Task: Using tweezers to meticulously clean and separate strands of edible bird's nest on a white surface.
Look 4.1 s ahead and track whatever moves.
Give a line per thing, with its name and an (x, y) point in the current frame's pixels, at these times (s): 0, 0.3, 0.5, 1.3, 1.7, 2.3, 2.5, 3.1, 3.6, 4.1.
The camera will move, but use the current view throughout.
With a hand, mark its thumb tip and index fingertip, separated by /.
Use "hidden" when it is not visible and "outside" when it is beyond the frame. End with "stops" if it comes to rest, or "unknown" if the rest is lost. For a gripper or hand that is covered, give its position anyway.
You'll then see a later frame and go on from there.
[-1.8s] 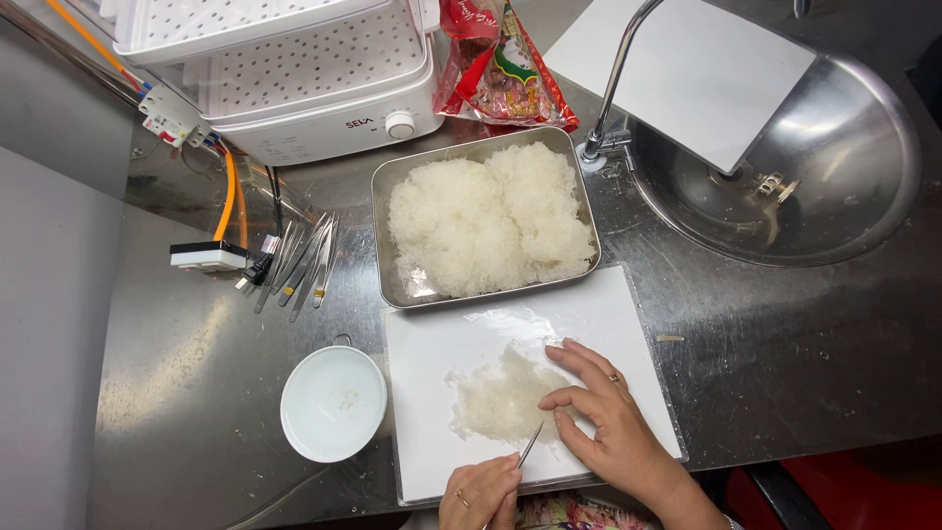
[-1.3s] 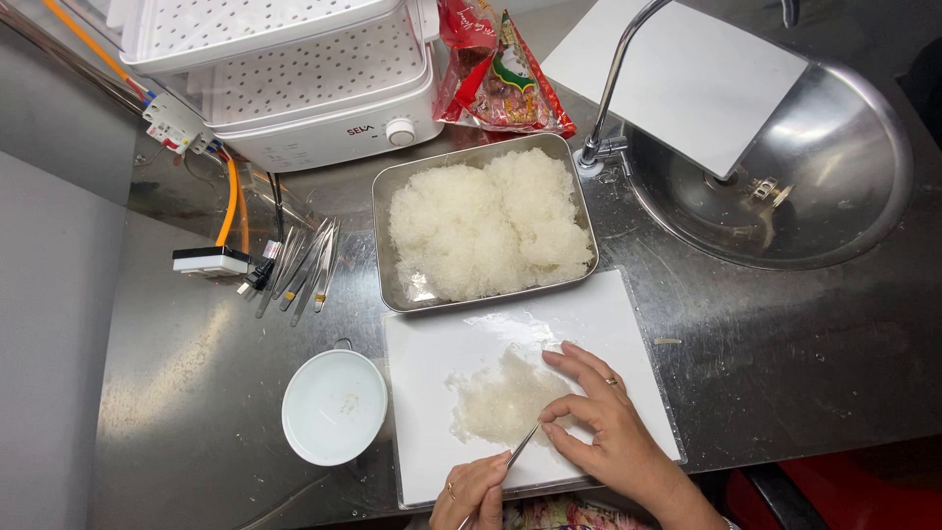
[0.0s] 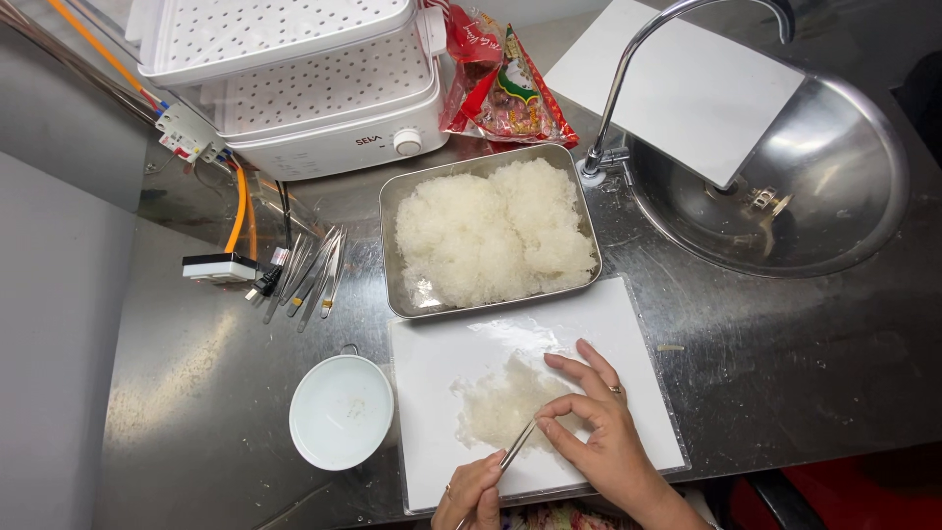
metal tweezers: (514, 449) (514, 448) (515, 446) (370, 490) (474, 441) (486, 441) (487, 440) (485, 442) (485, 450) (479, 455)
left hand: (490, 485)/(501, 465) (494, 486)/(502, 469) (492, 483)/(502, 466) outside/(374, 519) (466, 481)/(472, 466) (480, 484)/(483, 467) (484, 485)/(484, 469) (487, 483)/(487, 470) (454, 481)/(471, 468) (445, 478)/(461, 465)
right hand: (538, 422)/(540, 426) (536, 422)/(538, 426) (536, 422)/(537, 426) (542, 417)/(537, 418) (532, 418)/(530, 416) (533, 420)/(531, 415) (534, 420)/(532, 415) (534, 419)/(534, 416) (509, 428)/(505, 410) (518, 424)/(517, 428)

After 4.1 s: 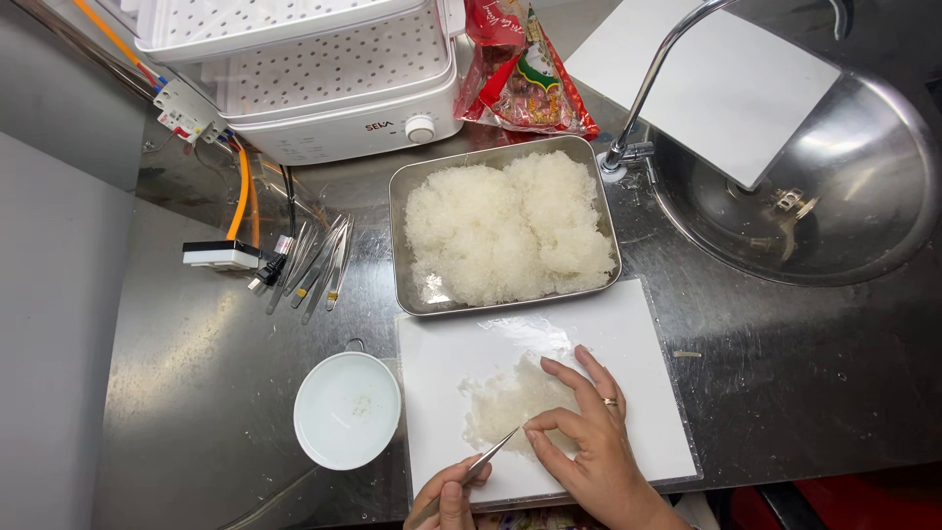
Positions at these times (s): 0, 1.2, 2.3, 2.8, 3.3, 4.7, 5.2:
metal tweezers: (487, 456) (344, 451) (499, 449) (514, 443) (514, 441) (511, 445) (451, 448)
left hand: (452, 480)/(469, 466) (346, 497)/(340, 478) (487, 491)/(497, 474) (496, 480)/(504, 460) (496, 475)/(504, 459) (487, 480)/(497, 466) (444, 487)/(450, 459)
right hand: (531, 430)/(530, 434) (547, 413)/(549, 382) (538, 423)/(532, 408) (538, 424)/(534, 412) (537, 424)/(535, 412) (538, 421)/(538, 425) (541, 421)/(540, 425)

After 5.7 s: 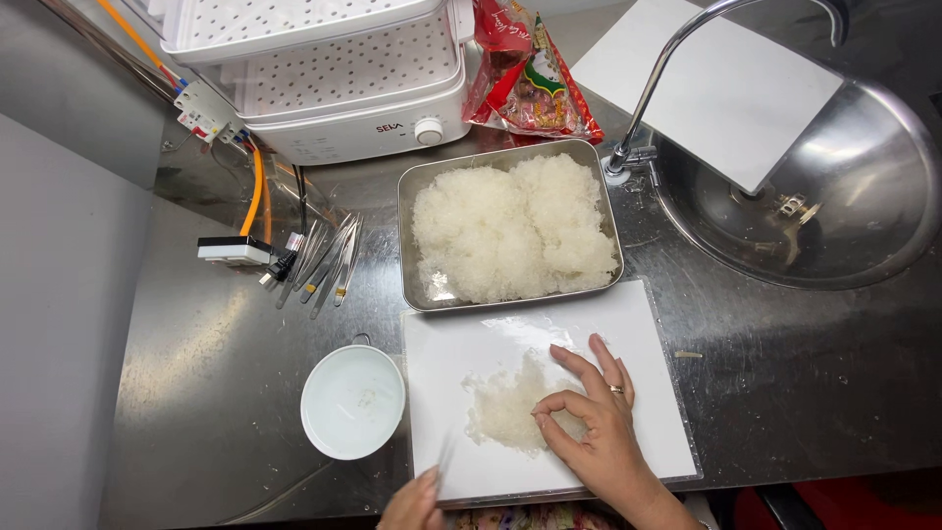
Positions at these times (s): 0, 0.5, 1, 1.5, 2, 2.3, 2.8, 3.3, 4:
metal tweezers: (443, 458) (517, 445) (519, 443) (507, 446) (363, 450) (395, 460) (516, 448) (517, 445) (412, 448)
left hand: (436, 511)/(434, 475) (504, 488)/(506, 471) (503, 486)/(507, 470) (487, 483)/(497, 468) (377, 495)/(366, 476) (399, 516)/(394, 494) (497, 490)/(503, 469) (501, 485)/(507, 466) (413, 508)/(413, 473)

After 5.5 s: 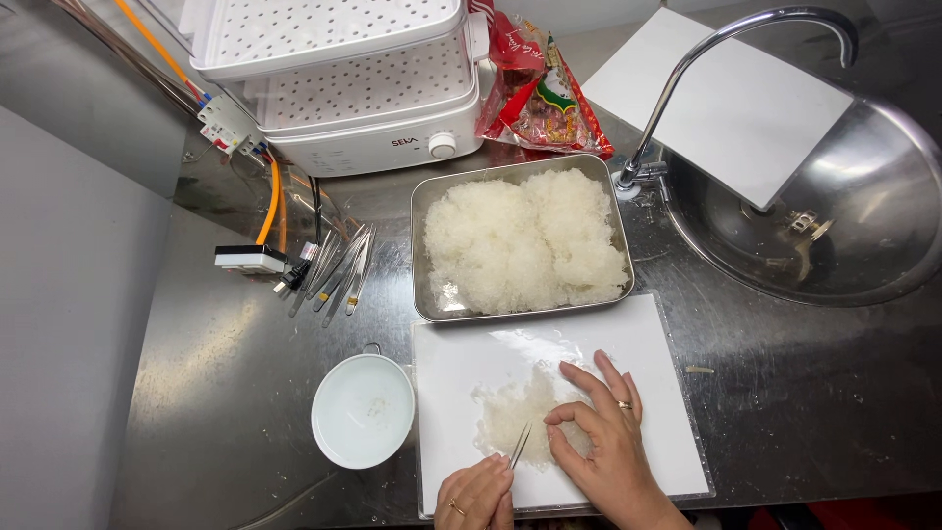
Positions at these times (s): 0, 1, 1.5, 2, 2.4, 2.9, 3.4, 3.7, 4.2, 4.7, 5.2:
metal tweezers: (517, 450) (516, 456) (353, 466) (519, 455) (518, 449) (526, 447) (518, 447) (507, 452) (426, 462) (395, 479) (513, 462)
left hand: (504, 488)/(511, 473) (487, 487)/(501, 474) (358, 513)/(354, 495) (502, 498)/(509, 478) (504, 494)/(510, 477) (511, 489)/(517, 473) (499, 484)/(508, 470) (484, 486)/(493, 467) (405, 512)/(417, 475) (388, 528)/(390, 511) (497, 498)/(505, 480)
right hand: (551, 431)/(549, 431) (540, 438)/(541, 400) (541, 427)/(540, 410) (546, 423)/(538, 426) (548, 419)/(538, 426) (549, 419)/(541, 426) (550, 421)/(542, 427) (552, 422)/(551, 428) (561, 418)/(555, 427) (542, 429)/(538, 429) (539, 432)/(543, 435)

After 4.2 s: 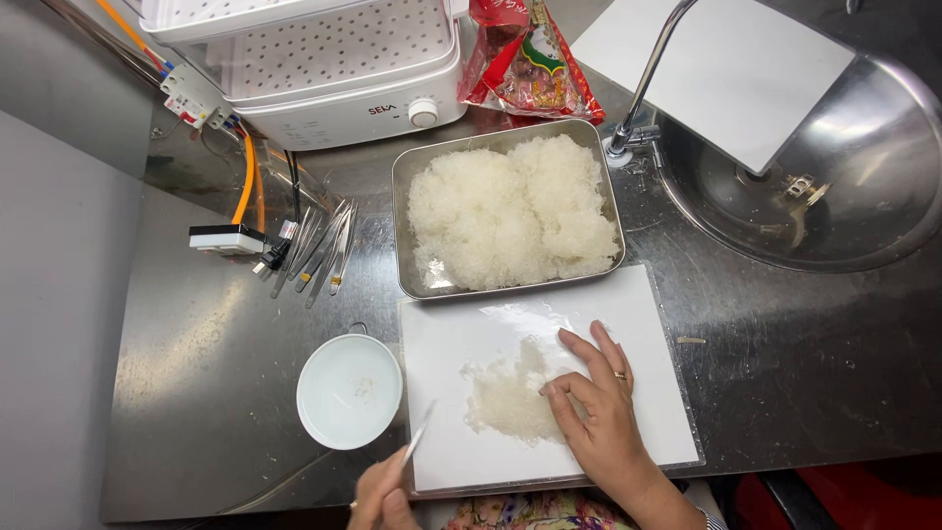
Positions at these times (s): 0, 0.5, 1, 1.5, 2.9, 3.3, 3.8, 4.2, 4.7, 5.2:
metal tweezers: (415, 440) (385, 457) (502, 438) (498, 436) (501, 439) (503, 437) stops
left hand: (395, 491)/(407, 453) (380, 506)/(381, 488) (486, 474)/(494, 456) (479, 466)/(489, 453) (472, 470)/(487, 453) (474, 468)/(492, 452) (474, 466)/(488, 454) (475, 466)/(490, 452) (475, 464)/(493, 450) (482, 468)/(494, 449)
right hand: (550, 392)/(545, 401) (531, 404)/(528, 404) (529, 407)/(532, 410) (531, 407)/(534, 410) (528, 419)/(520, 386) (531, 413)/(531, 418) (525, 420)/(524, 399) (532, 412)/(535, 419) stops

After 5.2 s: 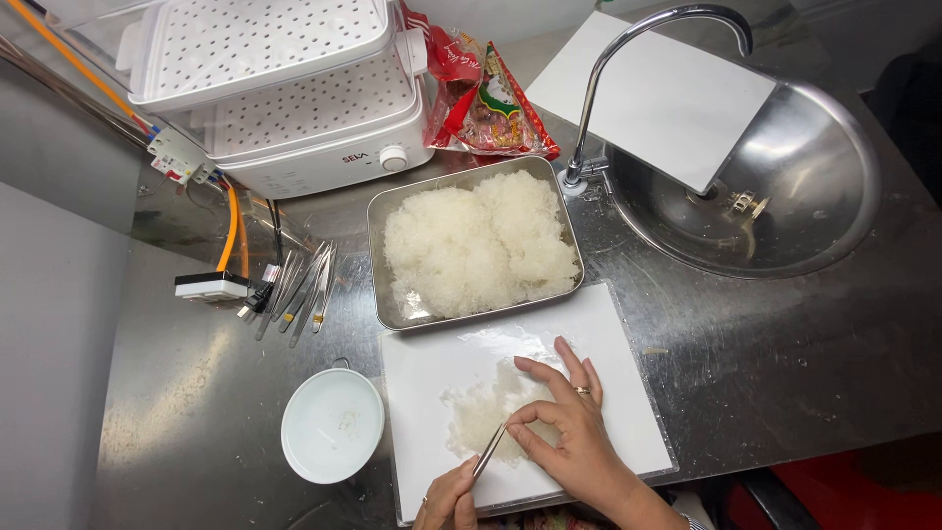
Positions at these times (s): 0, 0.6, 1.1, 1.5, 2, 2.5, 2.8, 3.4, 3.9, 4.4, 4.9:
metal tweezers: (486, 455) (496, 454) (490, 454) (451, 456) (488, 455) (504, 454) (502, 453) (424, 465) (439, 480) (473, 442) (467, 444)
left hand: (463, 489)/(474, 470) (475, 491)/(484, 474) (464, 485)/(479, 470) (425, 498)/(441, 473) (465, 492)/(476, 468) (487, 494)/(491, 473) (483, 489)/(488, 476) (413, 503)/(415, 478) (446, 527)/(438, 507) (468, 481)/(476, 469) (465, 486)/(469, 470)
right hand: (508, 428)/(511, 436) (511, 428)/(513, 434) (513, 428)/(521, 441) (513, 426)/(519, 433) (511, 430)/(518, 434) (516, 430)/(519, 434) (515, 427)/(523, 431) (521, 423)/(525, 429) (541, 459)/(552, 386) (544, 439)/(545, 392) (509, 412)/(509, 409)

